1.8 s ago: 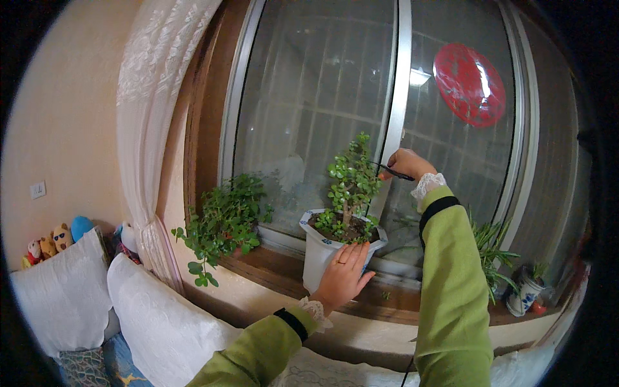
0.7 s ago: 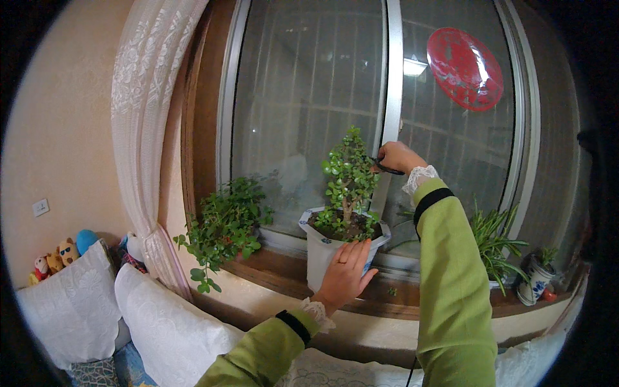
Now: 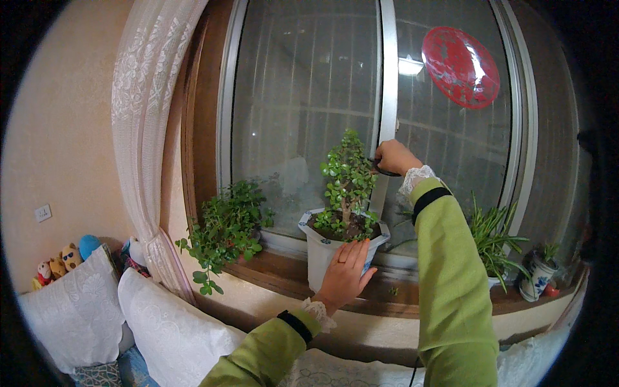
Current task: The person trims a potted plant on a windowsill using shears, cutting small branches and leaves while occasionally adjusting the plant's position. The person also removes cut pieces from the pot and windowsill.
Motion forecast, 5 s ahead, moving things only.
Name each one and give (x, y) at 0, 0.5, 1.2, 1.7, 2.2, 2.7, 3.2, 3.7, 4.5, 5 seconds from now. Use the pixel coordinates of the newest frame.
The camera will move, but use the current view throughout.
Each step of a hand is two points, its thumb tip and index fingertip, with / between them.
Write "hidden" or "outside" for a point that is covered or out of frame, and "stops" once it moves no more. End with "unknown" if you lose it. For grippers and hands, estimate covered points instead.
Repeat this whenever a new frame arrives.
black pruning shears: (382, 168) (392, 153) (347, 115) (337, 132) (347, 139) (351, 139) (353, 140) (356, 133) (385, 99) (394, 154)
small leafy jade sprig: hidden hidden hidden hidden hidden hidden hidden hidden (369, 113) (376, 159)
left hand: (372, 270)/(366, 240) (373, 270)/(367, 240) (378, 266)/(371, 239) (385, 266)/(378, 239) stops
right hand: (376, 167)/(379, 157) (384, 159)/(393, 150) (353, 118)/(345, 109) (340, 130)/(333, 125) (352, 137)/(341, 134) (352, 144)/(347, 136) (358, 140)/(354, 136) (362, 133)/(359, 130) (375, 100)/(375, 96) (379, 165)/(379, 152)

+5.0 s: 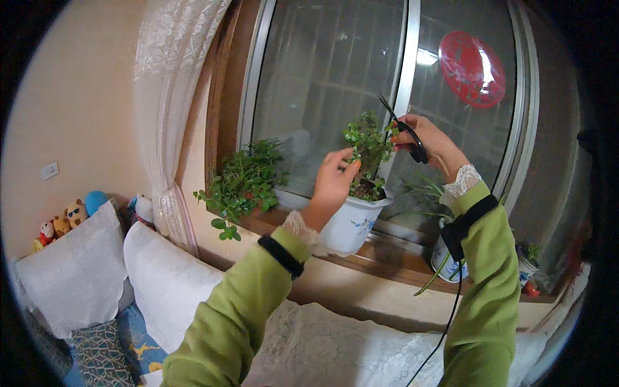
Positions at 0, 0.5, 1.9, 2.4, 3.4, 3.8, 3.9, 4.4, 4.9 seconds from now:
black pruning shears: (405, 131) (376, 151) (360, 161) (358, 165) (353, 166) (354, 167) (355, 167) (363, 169) (360, 165)
small leafy jade sprig: (391, 133) (367, 155) hidden (344, 159) (337, 160) stops
left hand: (358, 167)/(351, 153) (370, 165)/(373, 158) (356, 162)/(352, 165) (349, 162)/(347, 166) (343, 164)/(341, 167) stops
right hand: (393, 137)/(393, 127) (367, 158)/(372, 146) (362, 172)/(366, 156) (361, 176)/(363, 160) (355, 175)/(358, 158) (356, 175)/(359, 159) stops

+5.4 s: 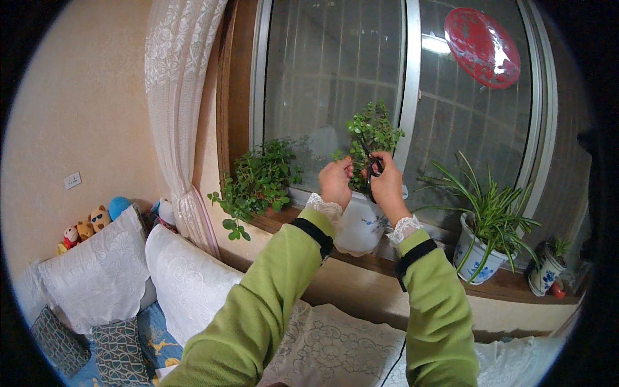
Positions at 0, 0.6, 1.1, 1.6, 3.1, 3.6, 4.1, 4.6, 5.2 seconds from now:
black pruning shears: (370, 163) (377, 159) (378, 156) (368, 160) (428, 253) (429, 252) hidden hidden hidden
small leafy jade sprig: (339, 155) (336, 154) (344, 155) hidden (365, 197) (377, 216) (389, 231) (392, 229) (411, 173)
left hand: (347, 156)/(344, 161) (346, 154)/(344, 158) (354, 158)/(350, 162) (362, 164)/(359, 168) (369, 196)/(368, 199) (383, 219)/(382, 220) (393, 239)/(389, 240) (397, 237)/(392, 231) (372, 218)/(369, 196)
right hand: (368, 170)/(374, 156) (373, 167)/(380, 154) (380, 168)/(382, 151) (370, 170)/(371, 154) (428, 259)/(433, 254) (434, 263)/(436, 257) (398, 240)/(398, 227) (401, 239)/(402, 226) (410, 171)/(411, 176)

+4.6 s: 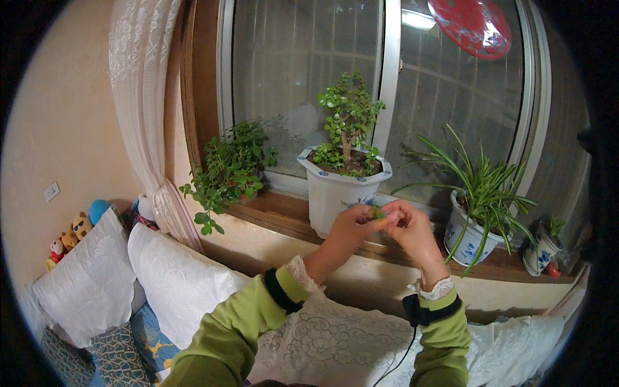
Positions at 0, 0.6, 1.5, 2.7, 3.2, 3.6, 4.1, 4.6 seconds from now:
small leafy jade sprig: (376, 213) (393, 147) (377, 152) (374, 153) (376, 153) stops
left hand: (381, 221)/(376, 215) (353, 200)/(348, 176) (361, 202)/(356, 180) stops
right hand: (386, 223)/(387, 209) (393, 147)/(395, 152) (385, 152)/(380, 152) (382, 153)/(381, 153) (385, 149)/(384, 148) (380, 152)/(376, 154) (377, 152)/(375, 156) (374, 158)/(377, 160)

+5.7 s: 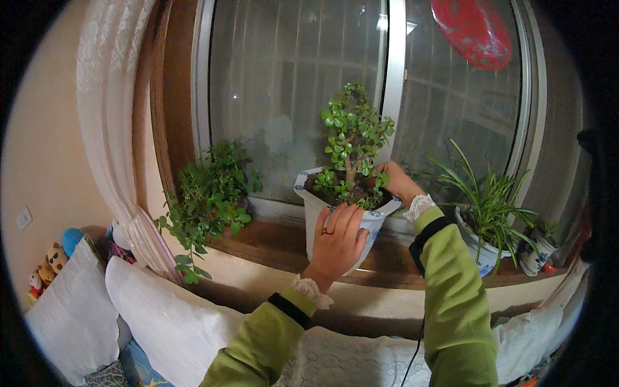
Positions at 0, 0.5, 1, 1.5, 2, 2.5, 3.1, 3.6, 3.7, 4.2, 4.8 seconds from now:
black pruning shears: hidden (432, 262) (424, 254) (426, 254) (438, 279) hidden (472, 126) (440, 120) (441, 120) (429, 120) (422, 119)
right hand: (373, 180)/(373, 179) (426, 194)/(426, 189) (426, 266)/(429, 263) (426, 267)/(431, 256) (426, 288)/(430, 267) (533, 124)/(527, 127) (415, 122)/(429, 123) (390, 124)/(404, 120) (388, 122)/(409, 121) (387, 126)/(399, 120) (380, 123)/(395, 123)

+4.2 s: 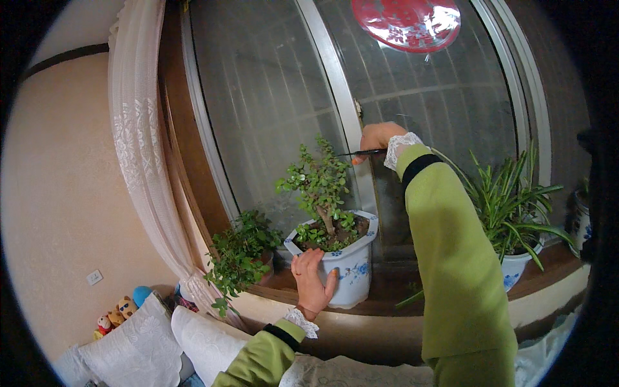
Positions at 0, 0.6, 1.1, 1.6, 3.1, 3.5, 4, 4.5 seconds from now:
black pruning shears: (366, 152) (362, 153) (362, 153) (359, 149) (355, 154) (355, 154) (355, 154) (365, 132)
right hand: (357, 165)/(373, 151) (352, 164)/(371, 155) (357, 163)/(366, 156) (354, 159)/(368, 154) (348, 162)/(358, 162) (351, 162)/(361, 158) (353, 161)/(361, 153) (355, 130)/(366, 128)

